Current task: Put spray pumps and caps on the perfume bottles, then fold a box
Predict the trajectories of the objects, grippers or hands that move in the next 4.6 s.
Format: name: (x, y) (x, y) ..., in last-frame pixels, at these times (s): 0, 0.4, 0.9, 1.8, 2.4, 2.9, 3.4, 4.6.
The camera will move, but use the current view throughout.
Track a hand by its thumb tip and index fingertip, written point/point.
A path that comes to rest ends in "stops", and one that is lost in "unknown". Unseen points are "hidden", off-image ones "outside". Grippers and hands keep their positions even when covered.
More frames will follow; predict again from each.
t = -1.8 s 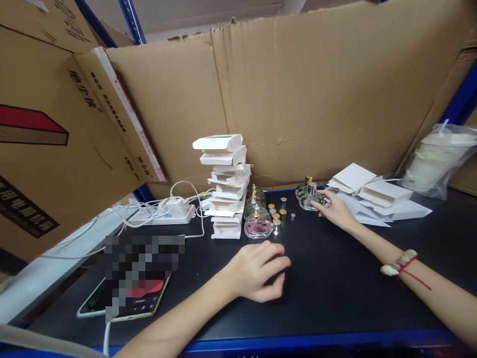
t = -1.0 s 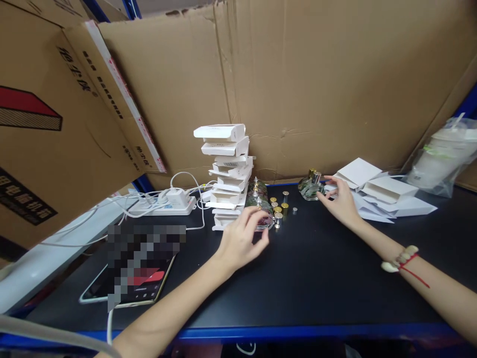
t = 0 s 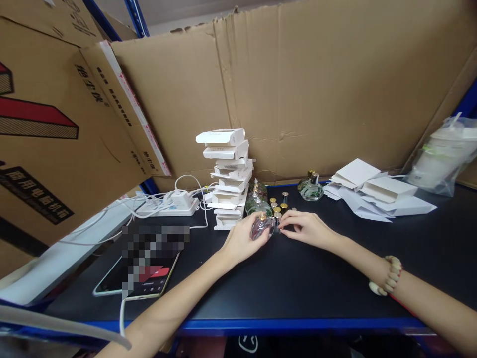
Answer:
pink perfume bottle: (263, 228) (270, 235) (283, 242) (282, 239) (280, 242) (280, 245) (276, 246) (288, 243)
small gold spray pump head: (278, 228) (281, 225) (278, 218) (278, 214) (277, 220) (277, 220) (277, 220) (287, 223)
left hand: (266, 230)/(266, 216) (272, 238)/(267, 229) (280, 244)/(279, 232) (278, 239)/(275, 231) (281, 246)/(270, 240) (278, 249)/(267, 244) (279, 252)/(272, 244) (285, 245)/(288, 227)
right hand: (282, 231)/(278, 232) (283, 229)/(279, 229) (283, 220)/(276, 219) (284, 218)/(278, 216) outside unknown

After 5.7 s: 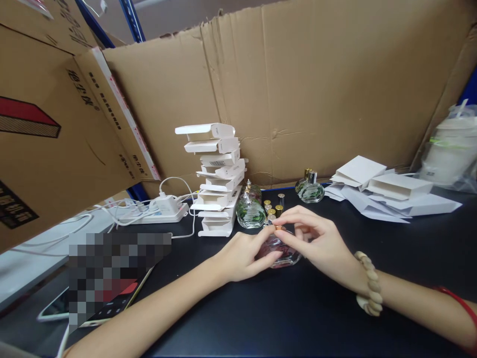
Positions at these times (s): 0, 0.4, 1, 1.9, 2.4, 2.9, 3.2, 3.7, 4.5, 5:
pink perfume bottle: (281, 251) (280, 249) (280, 249) (279, 250) (279, 249) (279, 248) (281, 253) (281, 259) (284, 259) (285, 260)
left hand: (277, 253)/(281, 232) (278, 253)/(281, 231) (277, 253)/(281, 231) (278, 253)/(282, 230) (275, 249)/(279, 227) (276, 252)/(277, 233) (278, 270)/(275, 248) (280, 284)/(270, 268) (275, 268)/(269, 265) (274, 267)/(269, 264)
right hand: (276, 232)/(270, 228) (281, 231)/(275, 228) (279, 231)/(272, 227) (277, 235)/(273, 229) (273, 243)/(271, 219) (276, 253)/(268, 228) (279, 273)/(270, 254) (285, 274)/(275, 262) (287, 230)/(275, 211) (289, 228)/(278, 215)

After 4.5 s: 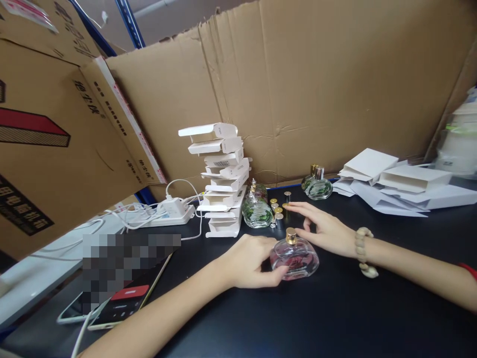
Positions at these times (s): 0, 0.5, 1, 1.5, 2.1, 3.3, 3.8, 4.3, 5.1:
gold bottle cap: (287, 213) (290, 215) (291, 220) (288, 221) (296, 224) (312, 222) (306, 214) (307, 218) (307, 218)
left hand: (285, 268)/(279, 265) (285, 267)/(279, 264) (286, 268)/(277, 266) (287, 269)/(277, 266) (288, 271)/(272, 268) (287, 267)/(291, 241) (291, 265)/(293, 260) (279, 260)/(294, 247) (285, 262)/(294, 228)
right hand: (296, 228)/(282, 210) (298, 226)/(285, 214) (297, 221)/(294, 222) (293, 231)/(285, 222) (297, 227)/(284, 224) (319, 214)/(296, 200) (306, 201)/(295, 205) (306, 205)/(294, 209) (305, 206)/(294, 210)

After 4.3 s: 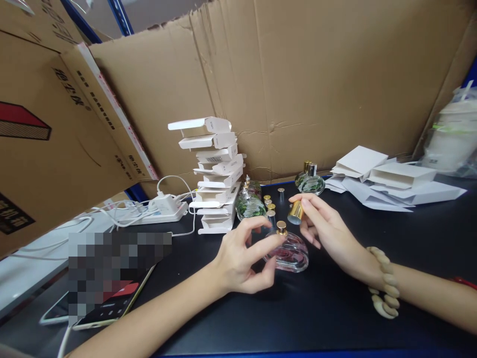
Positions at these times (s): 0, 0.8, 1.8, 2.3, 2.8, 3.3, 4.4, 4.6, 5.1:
left hand: (270, 255)/(284, 241) (275, 256)/(284, 223) (276, 255)/(294, 237) (276, 257)/(294, 233) (282, 260)/(297, 231) (275, 254)/(284, 223) (273, 260)/(287, 237) (273, 262)/(287, 237) (272, 257)/(290, 235)
right hand: (297, 200)/(286, 205) (296, 201)/(286, 205) (298, 201)/(292, 201) (298, 203)/(291, 203) (307, 198)/(294, 198) (303, 200)/(295, 199) (303, 201)/(293, 202) stops

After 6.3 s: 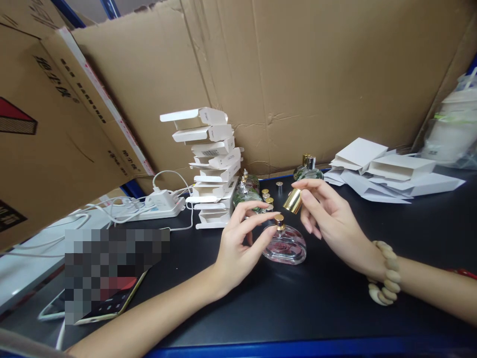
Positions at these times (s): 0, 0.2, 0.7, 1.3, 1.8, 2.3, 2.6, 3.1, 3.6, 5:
pink perfume bottle: (285, 245) (285, 245) (283, 245) (280, 244) (281, 245) (279, 243) (279, 240) (288, 232) (322, 185) (316, 184)
gold bottle cap: (293, 201) (292, 201) (288, 201) (288, 203) (281, 213) (278, 225) (277, 225) (286, 207) (324, 169) (319, 166)
green perfume bottle with silver neck: (248, 197) (248, 197) (248, 197) (248, 197) (248, 197) (248, 197) (248, 197) (248, 197) (248, 197) (245, 206)
left hand: (272, 227)/(280, 218) (275, 229)/(281, 217) (288, 239)/(277, 228) (272, 227)/(277, 220) (285, 235)/(279, 216) (296, 252)/(286, 234) (293, 254)/(283, 227) (287, 257)/(277, 212) (273, 240)/(279, 220) (251, 218)/(252, 197)
right hand: (298, 192)/(290, 190) (299, 193)/(290, 190) (296, 193)/(287, 189) (294, 195)/(285, 191) (289, 206)/(277, 204) (280, 240)/(267, 218) (280, 254)/(266, 221) (288, 233)/(273, 202) (321, 186)/(312, 164) (314, 186)/(318, 174)

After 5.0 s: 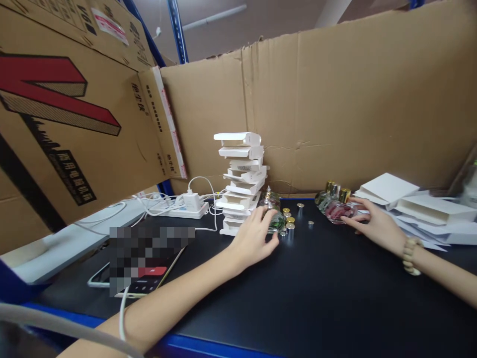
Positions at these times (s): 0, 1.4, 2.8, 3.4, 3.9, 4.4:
green perfume bottle with silver neck: (273, 221) (272, 227) (285, 232) (307, 247) (316, 258) (316, 257)
small silver spray pump head: hidden hidden (309, 248) (319, 221) (319, 227) (317, 231)
left hand: (274, 233)/(277, 214) (279, 236)/(282, 216) (283, 236)/(284, 225) (300, 255)/(301, 231) (307, 267)/(310, 235) (308, 267)/(310, 235)
right hand: (338, 214)/(342, 202) (313, 254)/(299, 250) (311, 250)/(309, 250) (322, 222)/(316, 219) (323, 229)/(315, 229) (321, 234)/(314, 233)

